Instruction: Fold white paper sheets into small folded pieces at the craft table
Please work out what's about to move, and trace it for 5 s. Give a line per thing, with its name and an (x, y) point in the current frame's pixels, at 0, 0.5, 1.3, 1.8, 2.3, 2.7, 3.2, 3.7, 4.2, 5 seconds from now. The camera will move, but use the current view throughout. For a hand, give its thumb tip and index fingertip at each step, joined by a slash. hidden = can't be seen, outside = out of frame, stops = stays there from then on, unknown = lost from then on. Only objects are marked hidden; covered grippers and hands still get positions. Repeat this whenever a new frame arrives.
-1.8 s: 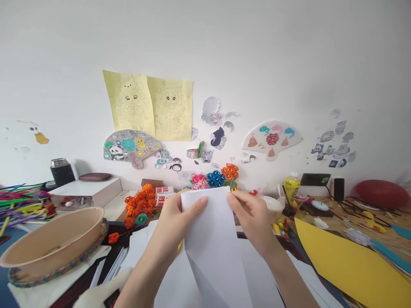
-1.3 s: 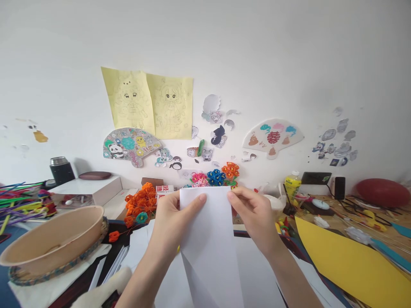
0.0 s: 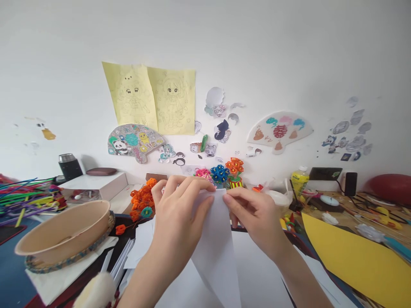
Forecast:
left hand: (207, 196)/(214, 192) (206, 196)/(213, 194) (213, 198)/(210, 200) (211, 197)/(209, 202) (210, 196)/(209, 202) (210, 197)/(210, 203) (209, 196)/(208, 201) (205, 196)/(207, 199) (206, 196)/(204, 205) (207, 194)/(199, 207)
right hand: (225, 197)/(222, 206) (224, 198)/(221, 208) (221, 203)/(219, 216) (220, 203)/(218, 216) (220, 204)/(224, 223) (220, 204)/(231, 226) (219, 205)/(232, 228) (222, 203)/(230, 222) (222, 200)/(229, 217) (222, 200)/(234, 220)

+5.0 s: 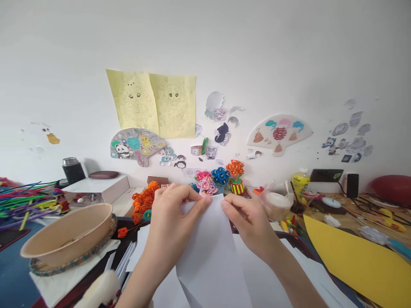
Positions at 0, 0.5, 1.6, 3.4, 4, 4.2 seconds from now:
folded white paper sheet: (209, 253) (212, 254) (221, 257) (231, 249) (243, 240) (242, 241)
left hand: (208, 196)/(201, 210) (210, 198)/(202, 212) (219, 207)/(205, 220) (218, 197)/(216, 205) (241, 238)/(238, 234) (241, 263)/(241, 253)
right hand: (222, 202)/(234, 222) (221, 203)/(237, 224) (229, 198)/(240, 219) (245, 190)/(252, 210) (265, 182)/(273, 204) (268, 181)/(277, 204)

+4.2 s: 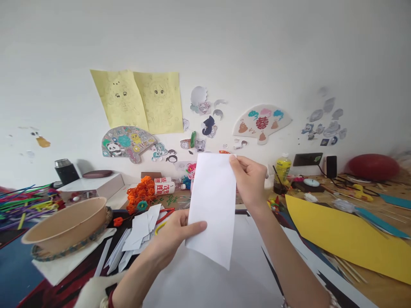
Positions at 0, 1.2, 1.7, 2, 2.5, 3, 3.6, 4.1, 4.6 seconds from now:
folded white paper sheet: (213, 206) (192, 193) (204, 244) (210, 254) (213, 258) (211, 261) stops
left hand: (210, 222)/(214, 219) (181, 214)/(181, 212) (179, 249)/(171, 236) (182, 260)/(178, 237) (184, 273)/(199, 258) (188, 304)/(202, 253) (186, 301)/(205, 282) (182, 293)/(205, 279) (176, 293)/(199, 283)
right hand: (232, 156)/(241, 175) (220, 166)/(221, 175) (238, 241)/(249, 260) (251, 263)/(262, 281) (253, 265)/(267, 281) (254, 266)/(265, 281) (254, 266)/(266, 282) (256, 270)/(271, 286) (256, 271)/(272, 287)

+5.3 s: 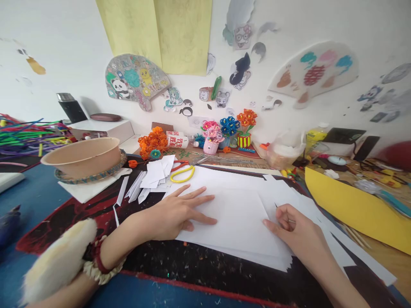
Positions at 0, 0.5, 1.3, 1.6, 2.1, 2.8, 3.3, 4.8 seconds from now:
folded white paper sheet: (227, 211) (228, 210) (219, 207) (219, 209) (220, 210) (225, 211) (222, 210) (221, 215)
left hand: (189, 224)/(219, 225) (185, 224)/(220, 227) (207, 241)/(211, 218) (211, 223)/(203, 203) (193, 211)/(203, 201) (196, 209)/(208, 199) (218, 276)/(207, 225) (195, 232)/(203, 222)
right hand: (267, 221)/(279, 224) (274, 232)/(238, 223) (227, 228)/(217, 210) (230, 230)/(219, 211) (230, 230)/(220, 212) (230, 231)/(219, 211) (232, 231)/(220, 211) (225, 231)/(208, 214)

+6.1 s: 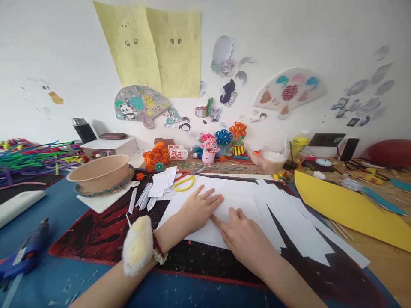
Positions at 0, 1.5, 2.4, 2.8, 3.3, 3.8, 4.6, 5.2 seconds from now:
folded white paper sheet: (226, 210) (229, 210) (224, 208) (214, 208) (216, 213) (219, 220) (220, 214) (221, 209)
left hand: (212, 210)/(224, 201) (234, 205)/(247, 202) (217, 204)/(234, 201) (208, 198)/(219, 199) (209, 195)/(208, 197) (215, 195)/(217, 200) (213, 197)/(216, 199) (209, 194)/(212, 199)
right hand: (223, 228)/(209, 213) (216, 230)/(212, 212) (222, 231)/(216, 213) (223, 193)/(216, 192) (222, 196)/(219, 193) (223, 194)/(225, 201) (218, 197)/(218, 200) (228, 193)/(228, 197)

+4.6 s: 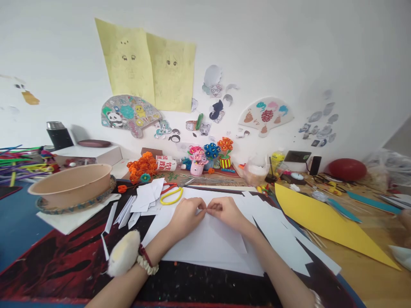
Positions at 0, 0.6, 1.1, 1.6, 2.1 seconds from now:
folded white paper sheet: (209, 229) (210, 224) (220, 207) (210, 219) (209, 228)
left hand: (202, 211)/(206, 213) (199, 209)/(202, 213) (181, 191)/(182, 194) (187, 194)/(188, 193) (202, 204)/(200, 209)
right hand: (207, 211)/(208, 214) (218, 206)/(218, 210) (232, 195)/(231, 198) (217, 200)/(215, 201) (211, 206)/(209, 210)

